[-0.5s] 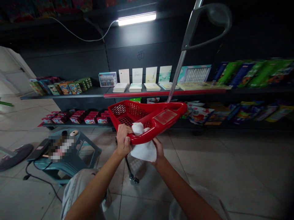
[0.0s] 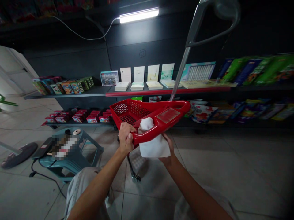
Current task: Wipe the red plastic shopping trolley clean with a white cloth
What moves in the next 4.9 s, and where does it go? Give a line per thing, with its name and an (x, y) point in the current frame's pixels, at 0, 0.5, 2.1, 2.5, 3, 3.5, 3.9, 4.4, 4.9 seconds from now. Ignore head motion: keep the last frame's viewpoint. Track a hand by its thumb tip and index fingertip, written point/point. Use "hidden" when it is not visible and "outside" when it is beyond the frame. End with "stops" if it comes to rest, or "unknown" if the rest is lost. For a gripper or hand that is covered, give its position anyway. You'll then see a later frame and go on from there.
red plastic shopping trolley: (145, 118) (143, 122) (138, 127) (154, 125) (152, 123) (153, 127) (145, 125) (147, 123) (146, 122)
white cloth: hidden hidden (185, 132) (189, 133) (197, 129) (178, 124) (166, 120) (140, 131) (134, 118)
left hand: (130, 135)/(135, 135) (119, 133)/(125, 137) (100, 126)/(107, 130) (122, 124)/(128, 117) (163, 150)/(175, 141) (160, 149)/(164, 143) (133, 138)/(137, 135) (109, 125)/(117, 126) (139, 134)/(144, 127)

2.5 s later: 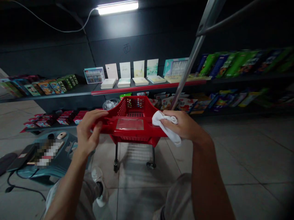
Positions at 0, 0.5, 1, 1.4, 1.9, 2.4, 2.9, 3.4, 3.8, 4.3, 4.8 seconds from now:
red plastic shopping trolley: (135, 121) (132, 120) (134, 124) (126, 122) (129, 120) (128, 119) (129, 120) (126, 120) (125, 117) (124, 115) (126, 115)
white cloth: (167, 126) (172, 121) (157, 118) (146, 115) (124, 128) (119, 116) (156, 121) (164, 118) (156, 118) (142, 116) (154, 113)
left hand: (102, 123)/(108, 116) (143, 144)/(153, 135) (140, 144)/(145, 138) (114, 136)/(120, 133) (90, 126)/(99, 125) (122, 132)/(126, 124) (120, 122)/(120, 121) (119, 121)/(119, 119) (116, 117)/(116, 115) (117, 114)/(117, 112) (108, 119)/(107, 112)

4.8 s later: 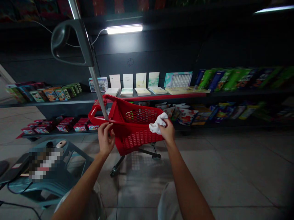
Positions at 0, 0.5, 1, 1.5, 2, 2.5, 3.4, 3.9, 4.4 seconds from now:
white cloth: (158, 123) (167, 125) (129, 131) (121, 133) (117, 132) (121, 142) (121, 141) (121, 141) (157, 130)
left hand: (113, 129)/(113, 122) (113, 130)/(111, 129) stops
right hand: (161, 123)/(162, 119) (165, 126)/(168, 122) (133, 134)/(132, 128) (123, 140)/(119, 130) (119, 143)/(113, 134) (126, 146)/(120, 141) unknown

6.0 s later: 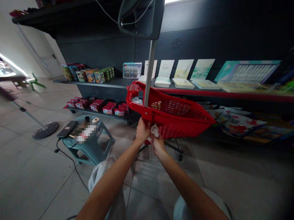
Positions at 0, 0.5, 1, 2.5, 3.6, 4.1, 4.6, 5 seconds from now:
white cloth: (154, 132) (178, 128) (162, 135) (165, 129) (197, 134) (205, 132) (215, 129) (214, 124)
left hand: (149, 123)/(146, 117) (146, 120)/(144, 117) (147, 120)/(147, 118) (147, 120)/(146, 117) (141, 120)/(141, 116) (141, 120)/(140, 116) stops
right hand: (150, 133)/(151, 130) (181, 128)/(184, 127) (157, 134)/(160, 133) (169, 128)/(169, 127) (200, 128)/(203, 129) unknown

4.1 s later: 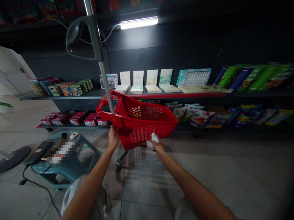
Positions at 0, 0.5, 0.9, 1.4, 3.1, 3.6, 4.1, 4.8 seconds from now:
red plastic shopping trolley: (138, 122) (138, 122) (137, 122) (137, 122) (130, 128) (127, 129) (126, 127) (125, 126)
white cloth: (172, 129) (177, 126) (175, 122) (176, 123) (163, 136) (149, 140) (164, 144) (166, 142)
left hand: (118, 128)/(117, 124) (118, 127)/(117, 123) (118, 127)/(117, 123) (131, 138)/(117, 130) (131, 136)/(115, 130) (123, 135)/(111, 129) (147, 154)/(151, 152) (147, 152)/(146, 154)

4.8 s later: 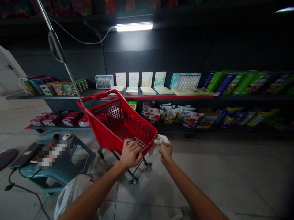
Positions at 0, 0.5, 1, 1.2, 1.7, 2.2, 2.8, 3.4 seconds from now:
red plastic shopping trolley: (119, 126) (120, 127) (120, 126) (121, 126) (125, 131) (128, 133) (137, 134) (138, 135)
white cloth: (159, 142) (152, 157) (143, 174) (155, 161) (165, 139) (161, 136) (163, 137) (159, 137)
left hand: (141, 151)/(140, 154) (143, 151)/(142, 153) (145, 151)/(143, 152) (145, 151)/(143, 153) (145, 165)/(142, 167) (141, 164)/(136, 169) (133, 160)/(127, 165) (123, 138)/(122, 129)

